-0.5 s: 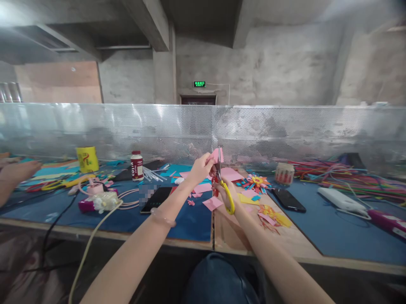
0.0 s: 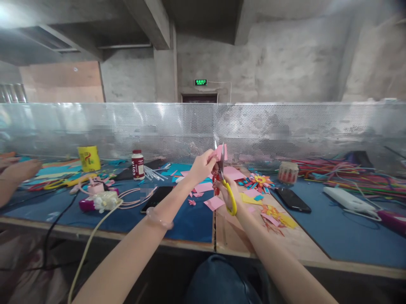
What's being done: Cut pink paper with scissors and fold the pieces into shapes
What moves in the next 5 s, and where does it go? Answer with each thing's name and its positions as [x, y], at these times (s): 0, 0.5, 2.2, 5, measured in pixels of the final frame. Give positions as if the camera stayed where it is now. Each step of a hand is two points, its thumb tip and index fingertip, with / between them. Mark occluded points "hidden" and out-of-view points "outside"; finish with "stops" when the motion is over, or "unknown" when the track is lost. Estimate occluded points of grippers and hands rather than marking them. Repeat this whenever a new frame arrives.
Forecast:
scissors with red and yellow handles: [223, 180] [224, 180] hidden [231, 179]
small creased pink paper square: [220, 153] [221, 153] [220, 154] [205, 157]
left hand: [218, 158]/[216, 163] [217, 158]/[215, 163] [218, 157]/[216, 165] [206, 157]/[208, 163]

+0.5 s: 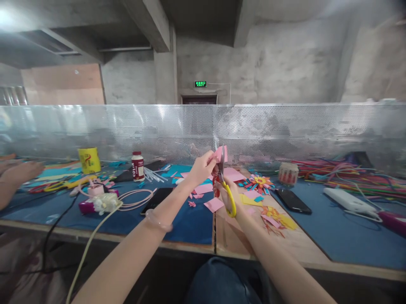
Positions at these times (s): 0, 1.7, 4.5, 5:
small creased pink paper square: [221, 155] [220, 155] [205, 159] [214, 188]
left hand: [217, 159]/[215, 164] [218, 158]/[216, 166] [206, 158]/[208, 165] [214, 185]/[214, 189]

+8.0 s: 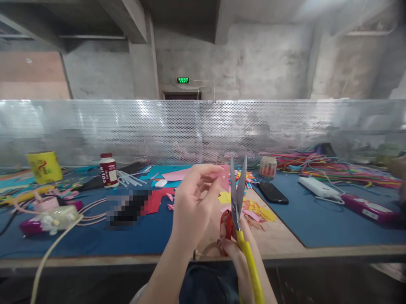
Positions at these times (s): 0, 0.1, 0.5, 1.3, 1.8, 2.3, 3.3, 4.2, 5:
scissors with red and yellow handles: [237, 225] [237, 225] [238, 227] [238, 228] [237, 228] [237, 229] [235, 230] stops
left hand: [221, 180]/[224, 173] [223, 182]/[225, 171] [227, 187]/[225, 169] [229, 189]/[226, 169] [229, 189]/[228, 170] [229, 189]/[229, 170] [229, 190]/[230, 171] [225, 187]/[227, 171] [225, 186]/[231, 172]
right hand: [222, 237]/[222, 221] [221, 239]/[222, 221] [221, 242]/[221, 221] [221, 244]/[221, 221] [223, 241]/[220, 219] [221, 238]/[220, 221] [223, 236]/[222, 238] [220, 237]/[219, 232] [222, 233]/[221, 239]

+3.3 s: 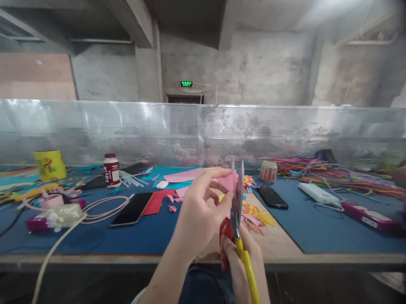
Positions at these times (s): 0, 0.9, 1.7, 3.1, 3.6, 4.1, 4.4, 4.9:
scissors with red and yellow handles: [236, 231] [234, 232] [234, 233] [239, 212] [216, 191] [215, 196] stops
small creased pink paper square: [228, 182] [225, 181] [227, 180] [208, 173] [189, 176] [190, 176] [193, 178] [196, 183]
left hand: [230, 193]/[232, 175] [227, 190]/[229, 175] [227, 189]/[233, 175] [205, 172]/[210, 164] [187, 173]/[188, 171] [186, 173]/[189, 173] [187, 177]/[189, 175] [191, 178]/[191, 180]
right hand: [224, 238]/[222, 240] [220, 239]/[220, 235] [223, 235]/[222, 241] [227, 209]/[227, 223] [212, 189]/[219, 191] [211, 189]/[216, 191] [200, 178]/[199, 185] [200, 182]/[199, 187]

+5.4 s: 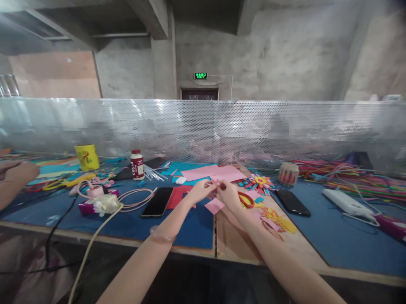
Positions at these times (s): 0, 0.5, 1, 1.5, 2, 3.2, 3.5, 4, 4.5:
small creased pink paper square: [216, 184] [222, 190] [225, 197] [225, 203] [225, 201] [225, 207] stops
left hand: [217, 184]/[217, 186] [222, 189]/[220, 193] [224, 195]/[223, 200] [222, 200]/[224, 202] [224, 197]/[226, 199] [223, 205]/[226, 205] [223, 205]/[226, 205] [224, 205]/[226, 206] [225, 207]/[226, 205]
right hand: [218, 186]/[217, 188] [224, 187]/[225, 189] [227, 195]/[230, 200] [226, 200]/[227, 204] [229, 199]/[224, 201] [230, 207]/[224, 206] [229, 206]/[224, 207] stops

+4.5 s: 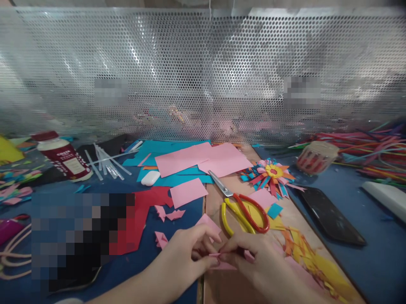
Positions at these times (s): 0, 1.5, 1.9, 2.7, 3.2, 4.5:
small creased pink paper square: [221, 260] [227, 257] [225, 256] [224, 248] [225, 253] [221, 249]
left hand: [221, 261]/[222, 247] [228, 262]/[227, 243] [221, 251]/[227, 251] [216, 244]/[221, 240] [221, 243]/[219, 245] [218, 246]/[218, 241]
right hand: [224, 253]/[218, 260] [230, 249]/[225, 228] [227, 253]/[225, 225] [230, 249]/[223, 253] [237, 252]/[223, 253] [226, 249]/[224, 245]

